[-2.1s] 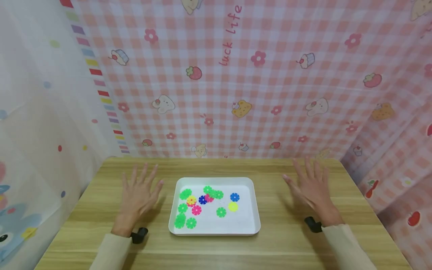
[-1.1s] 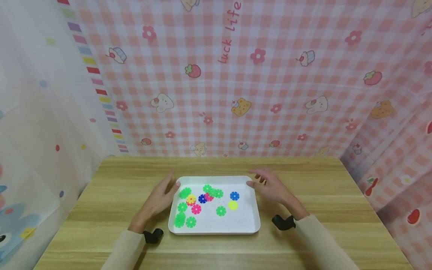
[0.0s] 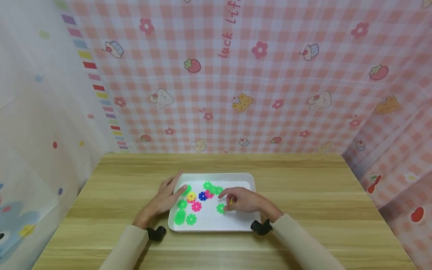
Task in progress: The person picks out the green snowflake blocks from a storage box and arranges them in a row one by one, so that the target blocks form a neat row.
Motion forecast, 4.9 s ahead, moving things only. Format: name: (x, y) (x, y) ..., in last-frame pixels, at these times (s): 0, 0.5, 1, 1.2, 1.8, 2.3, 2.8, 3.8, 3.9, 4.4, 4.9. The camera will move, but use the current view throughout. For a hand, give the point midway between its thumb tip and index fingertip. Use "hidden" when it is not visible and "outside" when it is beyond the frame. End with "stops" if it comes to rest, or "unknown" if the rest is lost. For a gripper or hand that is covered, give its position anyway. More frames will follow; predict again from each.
green snowflake block: (221, 208) (221, 208) (221, 208) (221, 208) (222, 208) (221, 207) (226, 199) (261, 184) (263, 185) (263, 188) (263, 190)
right hand: (220, 201) (219, 203) (219, 205) (219, 205) (221, 204) (220, 203) (224, 195) (258, 182) (260, 182) (260, 184) (259, 186)

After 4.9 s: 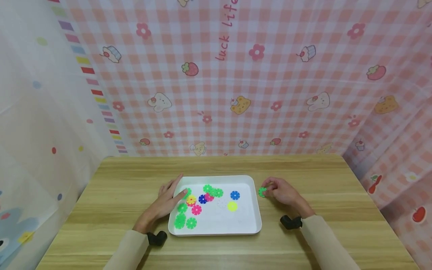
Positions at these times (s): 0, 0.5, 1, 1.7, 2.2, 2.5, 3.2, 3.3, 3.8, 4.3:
right hand: (259, 188) (260, 188) (260, 186) (229, 178) (214, 187) (212, 189) (211, 190) stops

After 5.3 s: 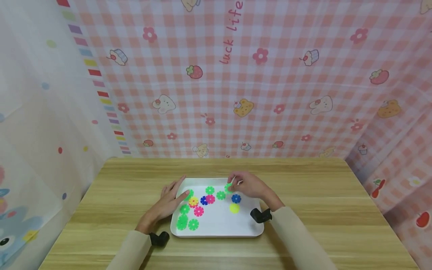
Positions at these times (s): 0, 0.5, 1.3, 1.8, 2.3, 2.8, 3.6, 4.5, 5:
green snowflake block: (229, 187) (247, 185) (272, 187) (275, 192) stops
right hand: (227, 185) (244, 182) (270, 182) (272, 187) (272, 189) (271, 187) (228, 183) (219, 192) (219, 193)

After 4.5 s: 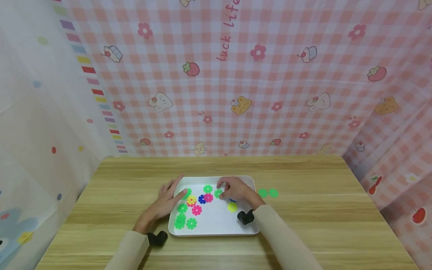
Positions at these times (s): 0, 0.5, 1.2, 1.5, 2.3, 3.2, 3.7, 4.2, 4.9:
green snowflake block: (219, 194) (219, 195) (219, 196) (220, 196) (233, 186) (266, 185) (283, 189) (284, 192) (283, 193)
right hand: (217, 190) (218, 192) (217, 193) (218, 192) (231, 183) (264, 181) (279, 184) (279, 187) (280, 188)

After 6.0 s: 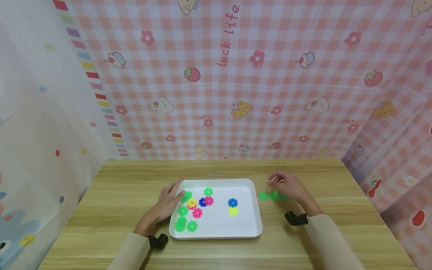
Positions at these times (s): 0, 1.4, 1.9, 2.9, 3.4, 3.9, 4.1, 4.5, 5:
green snowflake block: (209, 192) (209, 192) (209, 194) (212, 198) (212, 199) (215, 198) (217, 195) (230, 187) (254, 184)
right hand: (265, 180) (208, 189) (208, 191) (210, 196) (210, 197) (213, 196) (215, 192) (227, 186) (250, 182)

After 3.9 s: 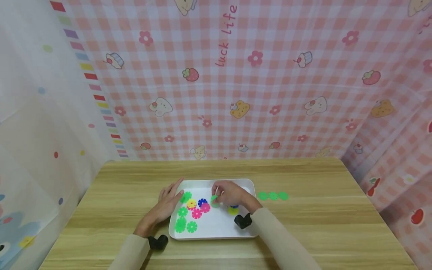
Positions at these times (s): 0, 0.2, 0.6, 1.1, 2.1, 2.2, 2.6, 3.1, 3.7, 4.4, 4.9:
green snowflake block: (214, 198) (217, 195) (229, 187) (253, 184) (291, 189) (292, 190) (292, 192) stops
right hand: (212, 196) (215, 192) (226, 186) (249, 181) (286, 184) (287, 186) (286, 188) (287, 190) (288, 189) (255, 176) (221, 188)

